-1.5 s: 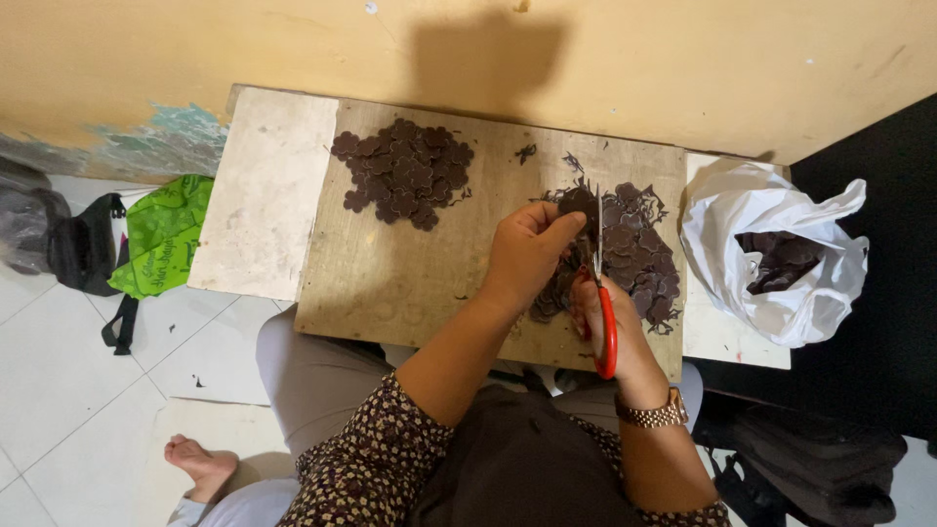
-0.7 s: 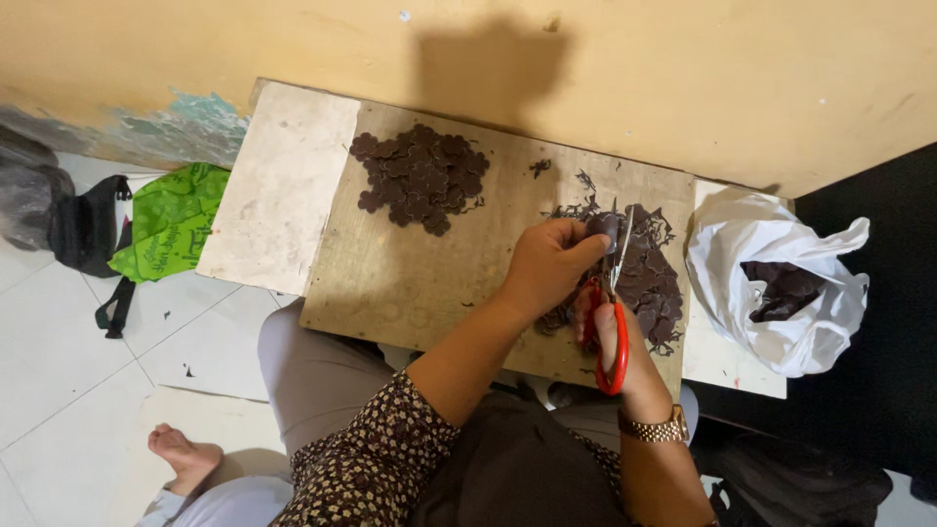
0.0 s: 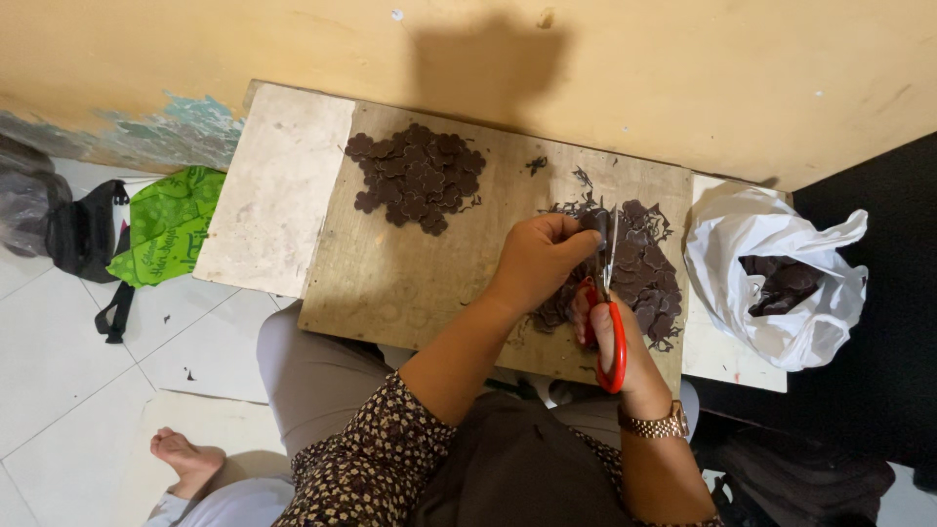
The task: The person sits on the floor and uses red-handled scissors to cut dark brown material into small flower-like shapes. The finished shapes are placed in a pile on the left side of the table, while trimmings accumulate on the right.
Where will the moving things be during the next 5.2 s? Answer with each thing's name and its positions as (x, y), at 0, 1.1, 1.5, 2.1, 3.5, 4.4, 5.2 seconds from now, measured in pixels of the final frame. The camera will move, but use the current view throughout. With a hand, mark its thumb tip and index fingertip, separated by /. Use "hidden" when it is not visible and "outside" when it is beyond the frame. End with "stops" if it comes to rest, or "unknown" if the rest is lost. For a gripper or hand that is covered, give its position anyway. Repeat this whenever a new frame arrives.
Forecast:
red-handled scissors: (605, 299) (604, 299) (604, 301) (603, 302) (607, 290) (601, 270) (601, 280)
small dark brown flower-shaped piece: (594, 225) (595, 229) (594, 229) (593, 232) (595, 222) (586, 205) (586, 215)
left hand: (592, 238)/(588, 247) (595, 244)/(589, 250) (593, 246)/(587, 251) (596, 248)/(592, 246) (596, 233)/(597, 227) (584, 214)/(584, 211) (589, 224)/(587, 220)
right hand: (604, 305)/(579, 318) (604, 310)/(575, 317) (602, 309)/(578, 321) (598, 311)/(572, 319) (593, 310)/(573, 308) (599, 298)/(568, 294) (597, 298)/(578, 302)

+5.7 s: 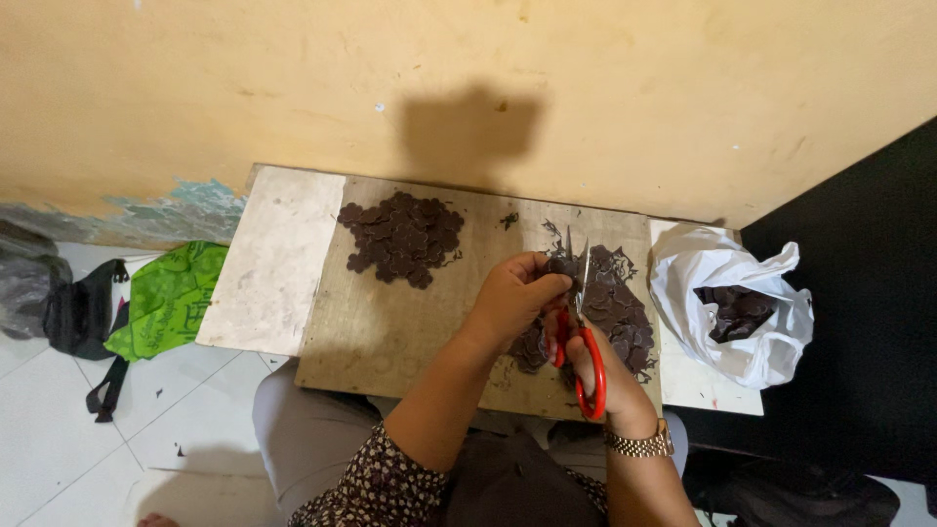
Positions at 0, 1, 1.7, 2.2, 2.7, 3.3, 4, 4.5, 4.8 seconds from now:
right hand: (573, 338)/(550, 345) (574, 332)/(550, 336) (565, 320)/(549, 334) (565, 319)/(553, 341) (567, 321)/(557, 345) (575, 344)/(550, 340) (576, 345)/(558, 349) (576, 340)/(560, 354) (576, 334)/(567, 356)

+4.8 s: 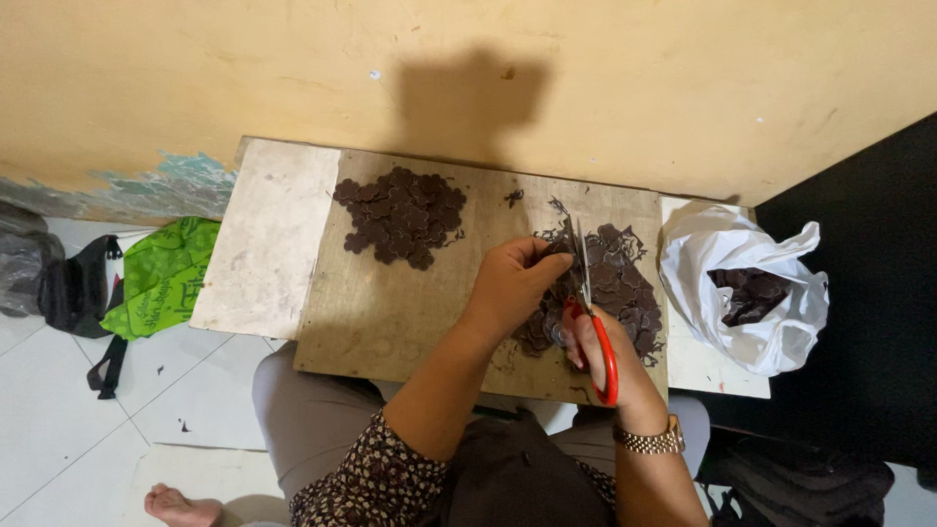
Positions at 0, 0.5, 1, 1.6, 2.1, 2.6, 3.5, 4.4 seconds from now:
small dark brown flower-shaped piece: (561, 252) (565, 250) (573, 245) (573, 244) (563, 246) (568, 245) (570, 245) (584, 250)
left hand: (565, 258)/(564, 265) (567, 258)/(567, 245) (574, 258)/(565, 240) (574, 255)/(566, 240) (563, 256)/(548, 226) (566, 250)/(549, 217) (572, 254)/(555, 228) (583, 261)/(572, 239)
right hand: (582, 317)/(571, 338) (575, 325)/(558, 320) (575, 322)/(557, 323) (589, 321)/(564, 328) (584, 326)/(569, 338) (586, 322)/(573, 339) (589, 325)/(568, 332) (592, 332)/(563, 334)

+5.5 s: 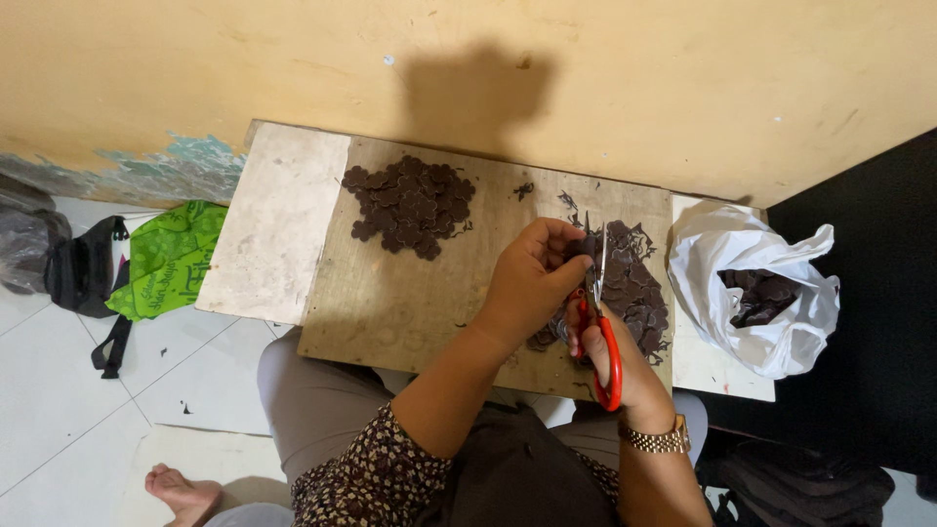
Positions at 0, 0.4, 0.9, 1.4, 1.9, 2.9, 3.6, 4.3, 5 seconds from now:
left hand: (586, 261)/(581, 239) (589, 263)/(578, 239) (590, 263)/(581, 253) (587, 263)/(580, 254) (585, 266)/(577, 263) (586, 269)/(580, 263) (581, 262)/(575, 257) stops
right hand: (593, 333)/(566, 324) (595, 332)/(563, 324) (602, 342)/(565, 337) (606, 341)/(566, 335) (600, 339)/(562, 332) (598, 328)/(566, 331) (593, 316)/(570, 330) (588, 312)/(571, 327) (584, 313)/(569, 333)

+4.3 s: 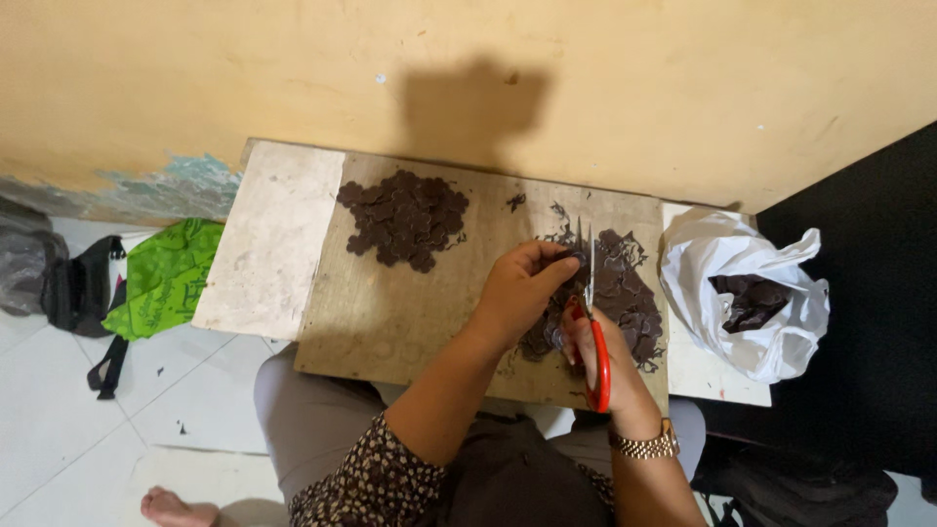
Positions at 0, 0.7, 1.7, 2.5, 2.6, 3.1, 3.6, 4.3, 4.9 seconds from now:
left hand: (569, 264)/(571, 259) (566, 264)/(567, 262) (571, 262)/(569, 257) (570, 266)/(566, 262) (570, 267)/(566, 263) (572, 266)/(565, 243) (578, 267)/(565, 245) (572, 265)/(557, 239) (567, 260)/(553, 235)

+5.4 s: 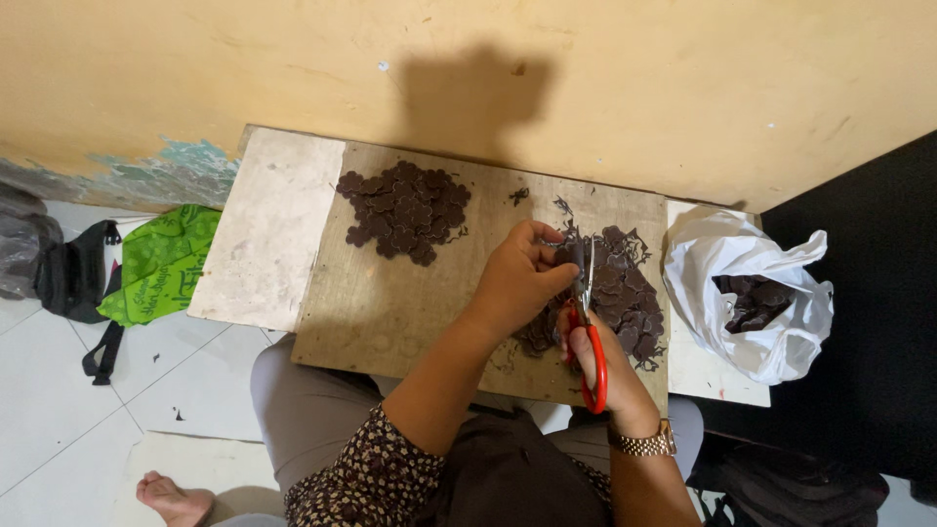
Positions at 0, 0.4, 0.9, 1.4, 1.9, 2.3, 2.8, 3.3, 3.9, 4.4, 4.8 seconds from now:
left hand: (573, 271)/(559, 242) (573, 269)/(557, 242) (572, 265)/(554, 241) (572, 271)/(555, 245) (573, 267)/(555, 244) (577, 270)/(565, 255) (575, 272)/(568, 265) (575, 273)/(567, 266) (574, 276)/(568, 269) (578, 282)/(575, 279) (578, 280)/(574, 279)

